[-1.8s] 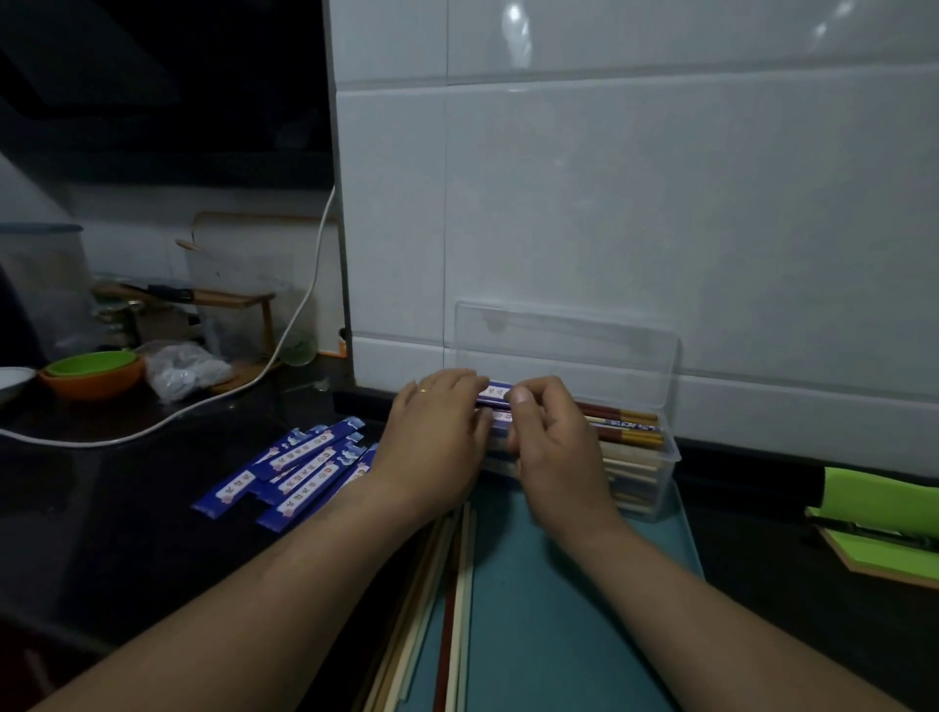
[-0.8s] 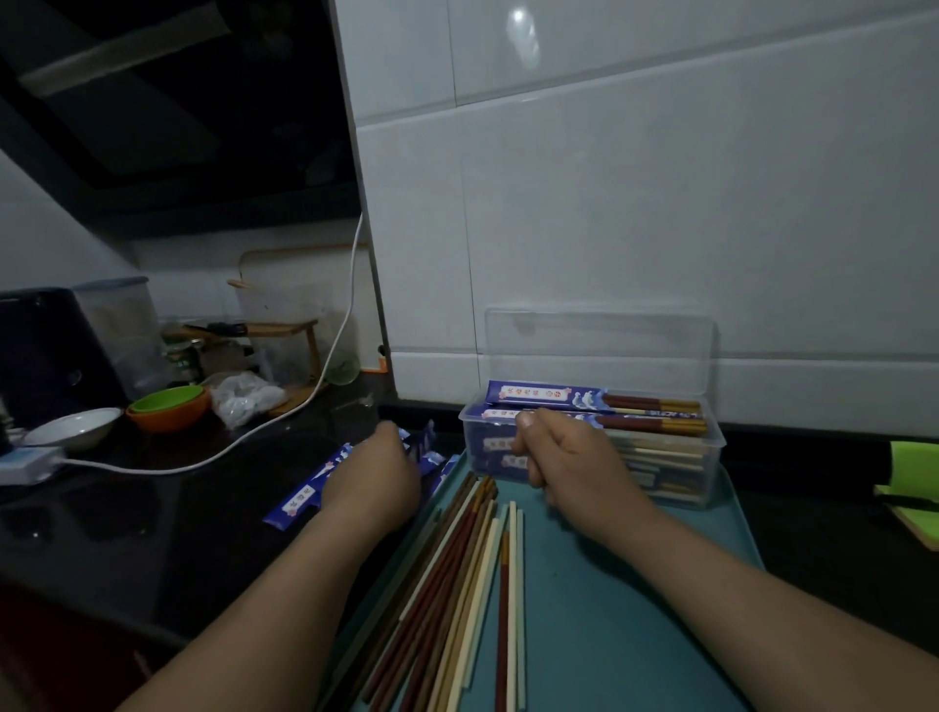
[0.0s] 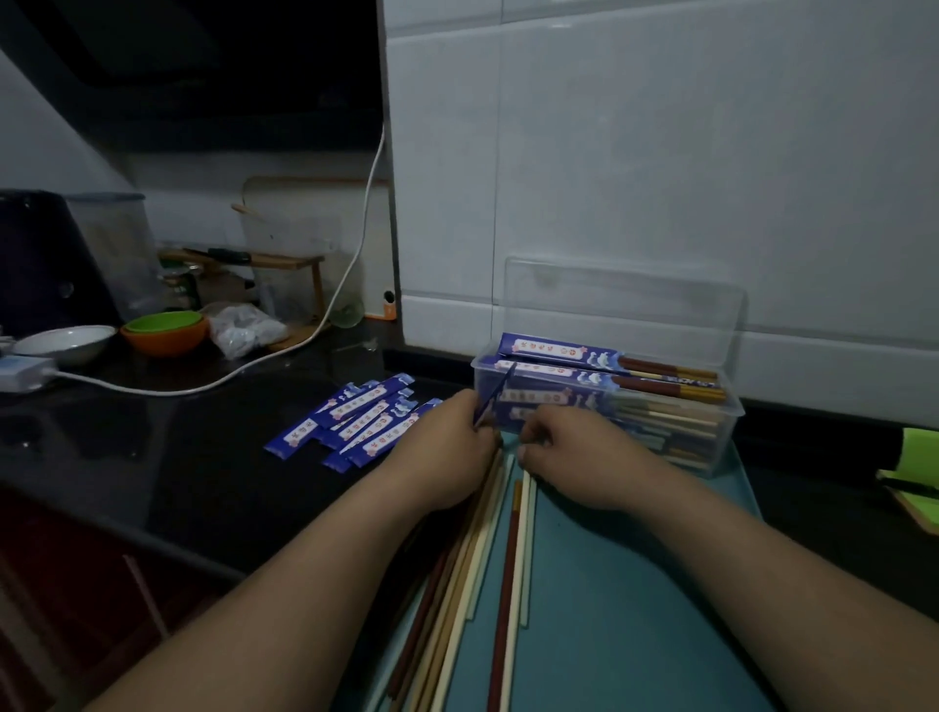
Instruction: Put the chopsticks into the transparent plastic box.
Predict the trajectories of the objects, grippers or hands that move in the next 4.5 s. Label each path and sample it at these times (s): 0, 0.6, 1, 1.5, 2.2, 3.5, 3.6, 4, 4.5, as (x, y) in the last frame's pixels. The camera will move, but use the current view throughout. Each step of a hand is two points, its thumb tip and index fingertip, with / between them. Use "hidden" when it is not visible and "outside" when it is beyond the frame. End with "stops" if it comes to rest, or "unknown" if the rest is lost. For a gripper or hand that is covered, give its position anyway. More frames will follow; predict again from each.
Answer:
pale green chopstick pair: (528, 543) (549, 549) (577, 562) (592, 538) (594, 536) (519, 493) (518, 487) (519, 456) (579, 367)
blue paper chopstick sleeve: (491, 401) (508, 416) (518, 420) (523, 418) (530, 412) (500, 389) (491, 389) (462, 377) (491, 445)
left hand: (496, 421)/(499, 421) (520, 462)/(507, 460) (530, 469)/(503, 457) (532, 459)/(500, 451) (541, 462)/(504, 461) (538, 419)/(529, 436) (534, 413)/(529, 428) (517, 379)/(514, 403) (508, 401)/(537, 419)
right hand: (513, 448)/(521, 447) (535, 442)/(542, 450) (527, 466)/(562, 478) (532, 447)/(548, 463) (534, 445)/(545, 470) (525, 409)/(513, 413) (522, 399)/(512, 408) (497, 409)/(494, 443) (579, 324)/(569, 356)

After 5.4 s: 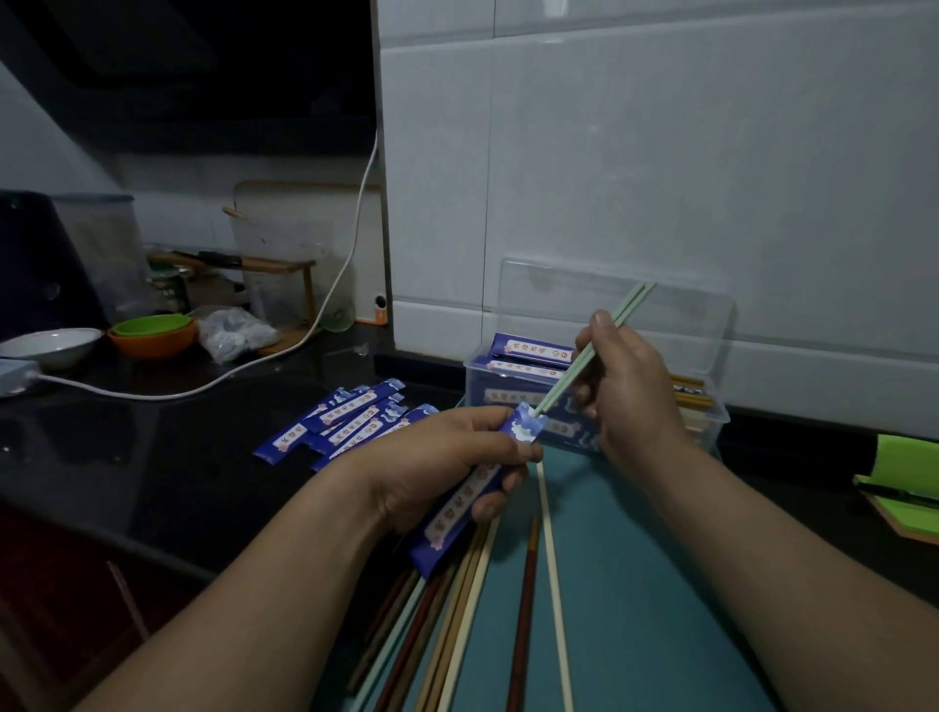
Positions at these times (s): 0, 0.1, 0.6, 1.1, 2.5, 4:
pale green chopstick pair: (590, 352) (583, 350) (557, 387) (515, 400) hidden (615, 382)
blue paper chopstick sleeve: (469, 492) (469, 493) (467, 490) (466, 481) (545, 356) (534, 357)
cream bamboo chopstick pair: (555, 587) (555, 587) (555, 587) (555, 587) (555, 587) (489, 577)
left hand: (535, 455)/(546, 454) (539, 456)/(547, 455) (531, 423)/(535, 447) (523, 406)/(534, 433) (508, 401)/(518, 412) (508, 411)/(503, 439)
right hand: (599, 314)/(578, 347) (583, 315)/(567, 350) (584, 320)/(588, 308) (534, 349)/(499, 376) (614, 339)/(614, 332) (524, 464)/(539, 450)

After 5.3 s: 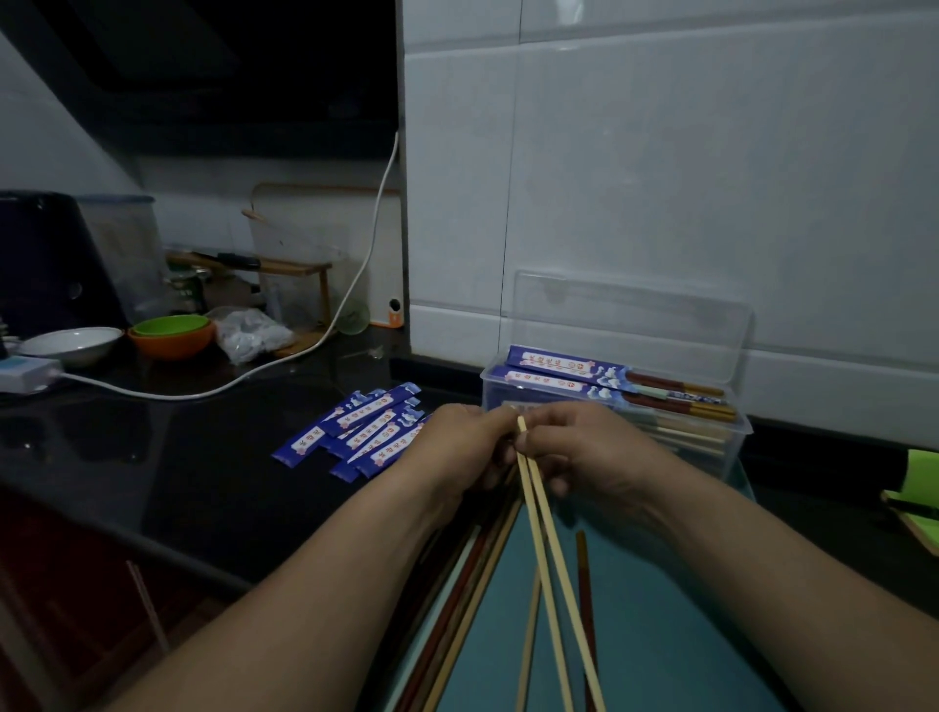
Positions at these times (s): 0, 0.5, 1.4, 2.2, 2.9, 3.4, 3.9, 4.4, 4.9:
cream bamboo chopstick pair: (552, 565) (536, 513) (540, 463) (570, 408) (568, 409) (616, 365) (628, 357) (675, 331) (689, 330)
blue paper chopstick sleeve: (393, 448) (393, 448) (393, 448) (417, 426) (435, 409) (538, 412) (545, 400) (539, 404) (526, 402)
left hand: (522, 414)/(521, 440) (549, 403)/(551, 446) (555, 409)/(566, 452) (450, 384)/(460, 393) (424, 422)/(405, 411) (546, 417)/(544, 443) (550, 405)/(550, 393) (550, 416)/(546, 391) (538, 407)/(533, 395)
right hand: (518, 447)/(506, 447) (544, 390)/(540, 383) (559, 361)/(561, 392) (564, 361)/(557, 400) (563, 361)/(555, 402) (606, 337)/(588, 374) (599, 342)/(587, 373) (639, 318)/(621, 351) (659, 311)/(636, 347)

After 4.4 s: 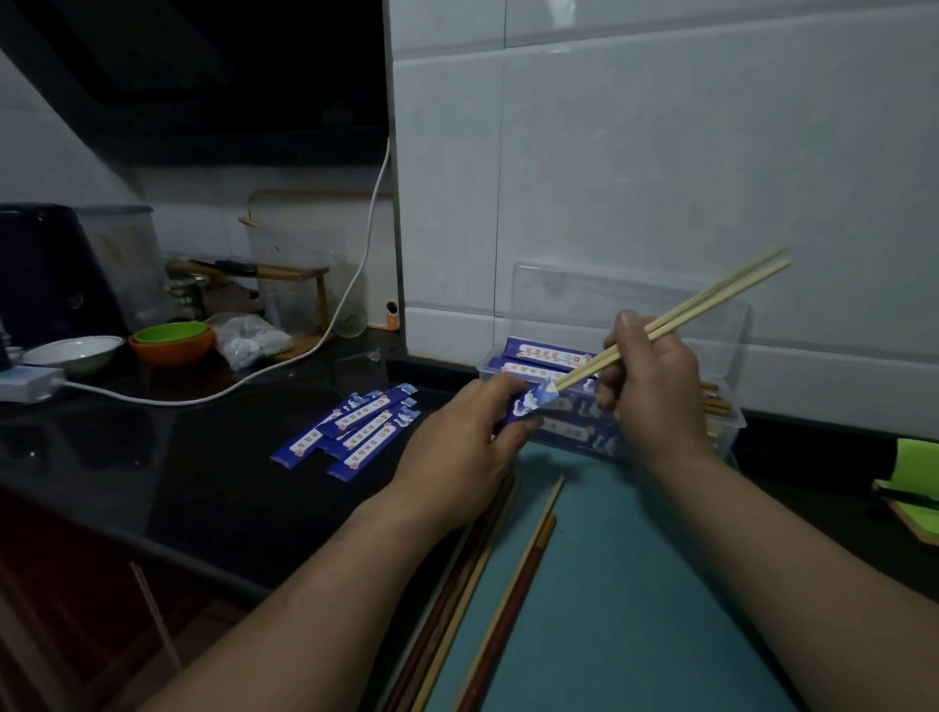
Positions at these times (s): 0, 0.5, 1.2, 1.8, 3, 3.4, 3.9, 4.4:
cream bamboo chopstick pair: (660, 326) (674, 325) (570, 371) (563, 382) (628, 385) (630, 378) stops
blue paper chopstick sleeve: (528, 401) (516, 400) (532, 399) (531, 400) (592, 372) (590, 367) (574, 363) (560, 360)
left hand: (540, 412)/(537, 388) (528, 404)/(524, 393) (538, 410)/(534, 395) (541, 411)/(532, 397) (570, 374)/(597, 343) (575, 368)/(576, 363) (547, 374)/(552, 350) (517, 468)/(491, 470)
right hand: (626, 314)/(609, 347) (645, 307)/(623, 343) (572, 339)/(541, 373) (624, 321)/(615, 332) (541, 432)/(539, 443) (543, 437)/(541, 445) (538, 425)/(526, 430) (524, 438)/(525, 451)

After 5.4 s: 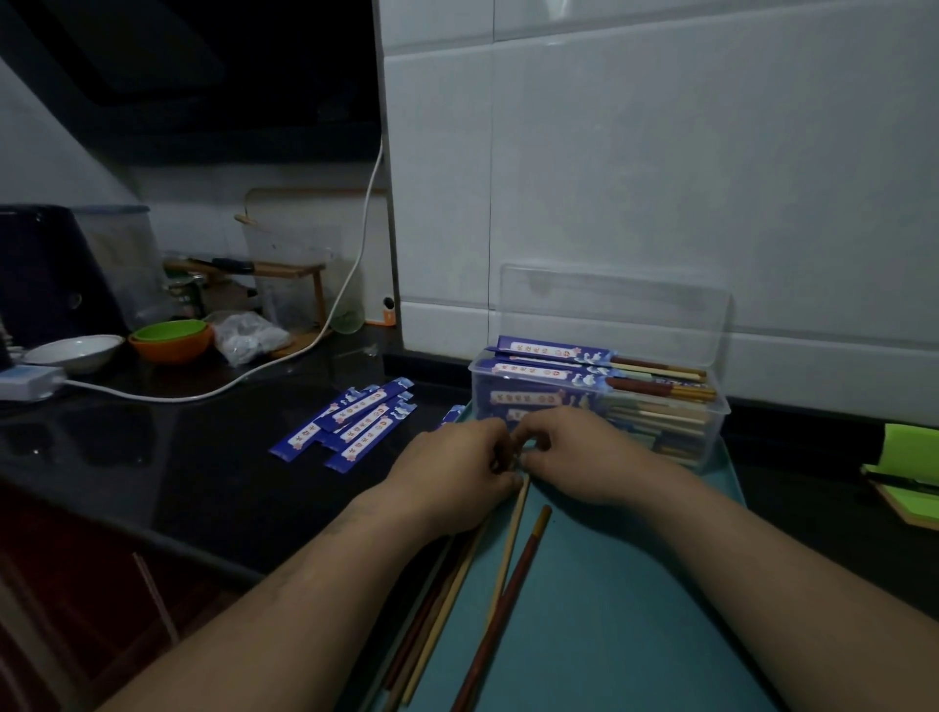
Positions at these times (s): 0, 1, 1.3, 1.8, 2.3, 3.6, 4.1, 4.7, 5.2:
tan wooden chopstick pair: (450, 602) (450, 612) (472, 595) (488, 510) (545, 381) (566, 359) (576, 358) (579, 347) (577, 339)
blue paper chopstick sleeve: (368, 437) (368, 437) (368, 437) (368, 437) (368, 437) (400, 409) (505, 388) (514, 396) (515, 401)
left hand: (525, 475)/(514, 461) (533, 486)/(502, 477) (530, 473)/(501, 476) (527, 396)/(539, 427) (513, 392)/(522, 438) (387, 435)/(380, 429) (510, 400)/(498, 391) (500, 419)/(509, 412) (526, 420)/(511, 404)
right hand: (519, 452)/(504, 445) (534, 434)/(541, 456) (532, 421)/(540, 449) (530, 358)/(529, 394) (580, 323)/(562, 353) (526, 372)/(520, 398) (538, 362)/(533, 389) (536, 362)/(533, 392) (537, 364)/(538, 397)

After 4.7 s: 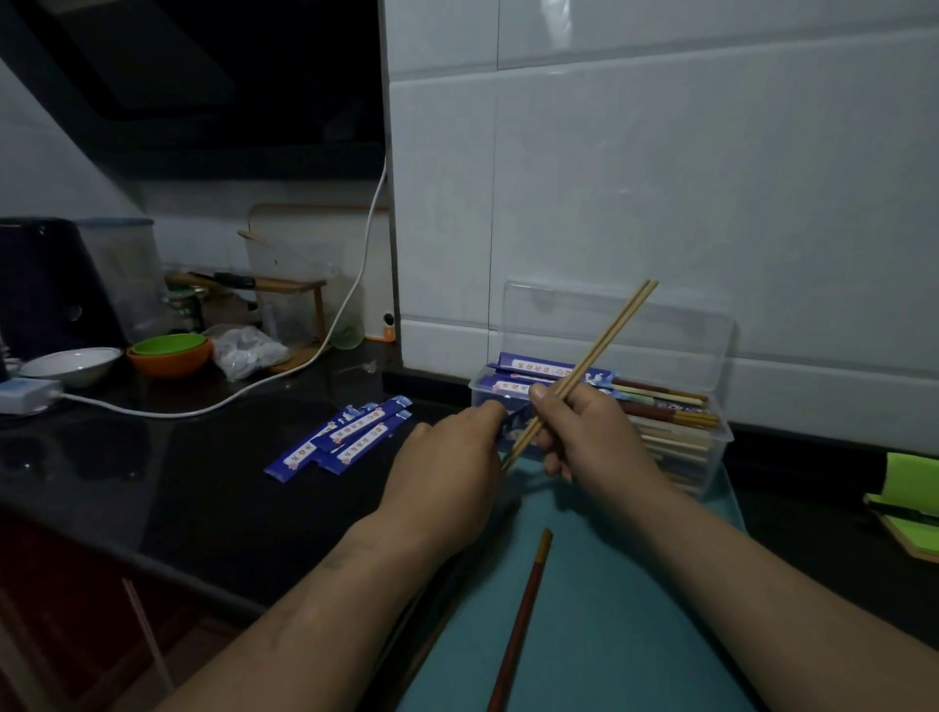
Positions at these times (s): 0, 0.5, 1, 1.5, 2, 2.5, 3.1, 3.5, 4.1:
tan wooden chopstick pair: (580, 374) (577, 369) (578, 368) (650, 346) (562, 377) (543, 402) (542, 408) (547, 404) (652, 356)
blue paper chopstick sleeve: (514, 420) (515, 424) (515, 433) (518, 434) (516, 425) (512, 424) (518, 431) (516, 433) (569, 364)
left hand: (499, 443)/(508, 436) (525, 444)/(511, 428) (523, 442)/(516, 436) (530, 443)/(526, 446) (525, 425)/(528, 436) (517, 420)/(518, 434) (527, 428)/(522, 440) (535, 445)/(523, 420) (558, 379)/(574, 361)
right hand: (536, 386)/(533, 415) (537, 388)/(537, 421) (539, 386)/(540, 421) (620, 339)/(594, 371) (526, 377)/(519, 410) (571, 348)/(561, 358) (583, 358)/(575, 370) (586, 365)/(577, 381) (613, 344)/(586, 380)

